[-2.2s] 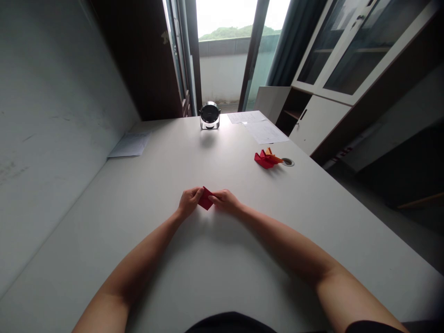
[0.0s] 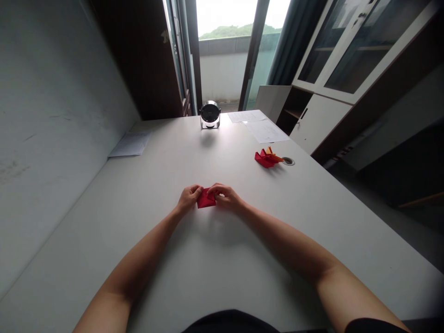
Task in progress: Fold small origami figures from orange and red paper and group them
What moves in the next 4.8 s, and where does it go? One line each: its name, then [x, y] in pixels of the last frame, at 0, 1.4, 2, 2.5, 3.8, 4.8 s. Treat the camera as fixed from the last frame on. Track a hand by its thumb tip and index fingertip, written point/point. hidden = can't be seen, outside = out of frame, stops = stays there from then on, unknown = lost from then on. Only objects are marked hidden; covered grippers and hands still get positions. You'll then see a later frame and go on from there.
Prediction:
red origami paper boat: [206, 198] [210, 197] [209, 193] [209, 186] [214, 196] [212, 192]
left hand: [204, 188]/[204, 193] [206, 190]/[208, 185] [203, 187]/[205, 190] [201, 185]/[202, 188] [209, 195]/[210, 196] [207, 191]/[208, 194]
right hand: [213, 196]/[208, 194] [213, 190]/[210, 190] [216, 188]/[214, 185] [217, 185]/[217, 186] [214, 189]/[217, 195] [212, 191]/[212, 197]

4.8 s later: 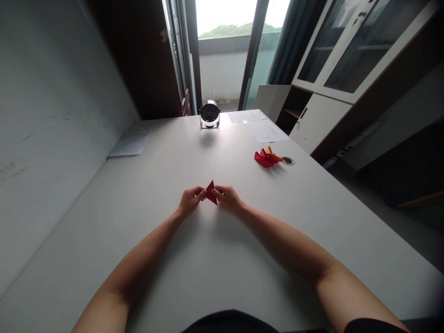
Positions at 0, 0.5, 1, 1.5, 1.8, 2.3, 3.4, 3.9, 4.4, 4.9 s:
right hand: [212, 191]/[212, 197] [211, 194]/[212, 199] [210, 195]/[216, 200] [212, 191]/[217, 200] [212, 192]/[215, 199] [213, 192]/[216, 199] [215, 189]/[216, 188] [212, 190]/[213, 188] [211, 194]/[211, 195] [211, 195]/[212, 195]

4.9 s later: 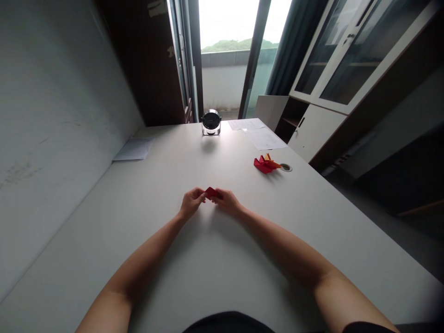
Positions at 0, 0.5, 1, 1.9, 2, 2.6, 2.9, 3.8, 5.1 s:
left hand: [207, 194]/[207, 196] [207, 194]/[208, 195] [208, 196]/[208, 197] [205, 195]/[204, 196] [204, 194]/[203, 195] [201, 190]/[201, 191] [202, 193]/[203, 192] [199, 186]/[198, 188] [200, 187]/[200, 189]

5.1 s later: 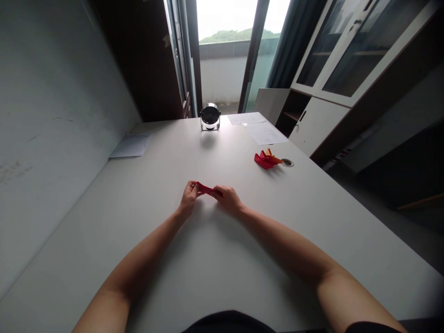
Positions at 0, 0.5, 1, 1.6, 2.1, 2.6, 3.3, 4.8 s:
left hand: [199, 184]/[199, 186] [207, 192]/[207, 191] [208, 193]/[207, 192] [210, 196]/[208, 200] [205, 190]/[206, 192] [201, 187]/[203, 197] [195, 183]/[197, 193] [201, 188]/[202, 186]
right hand: [211, 193]/[212, 195] [210, 195]/[212, 197] [210, 197]/[213, 200] [210, 198]/[214, 201] [212, 195]/[215, 198] [212, 195]/[208, 193] [212, 197]/[212, 199] [221, 188]/[219, 188]

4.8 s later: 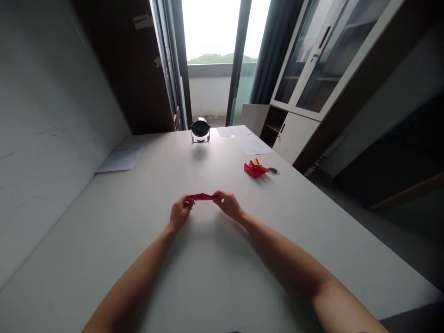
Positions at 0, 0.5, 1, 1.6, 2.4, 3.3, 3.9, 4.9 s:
red origami paper boat: [201, 197] [246, 175] [247, 173] [245, 174] [245, 174] [245, 174] [245, 174] [235, 178]
left hand: [194, 201]/[195, 199] [195, 204]/[198, 203] [195, 205]/[199, 205] [196, 206]/[197, 198] [201, 211]/[197, 191] [201, 213]/[200, 194] unknown
right hand: [214, 199]/[212, 199] [252, 179]/[251, 180] [251, 177]/[256, 178] [214, 199]/[212, 194] [211, 208]/[210, 190] unknown

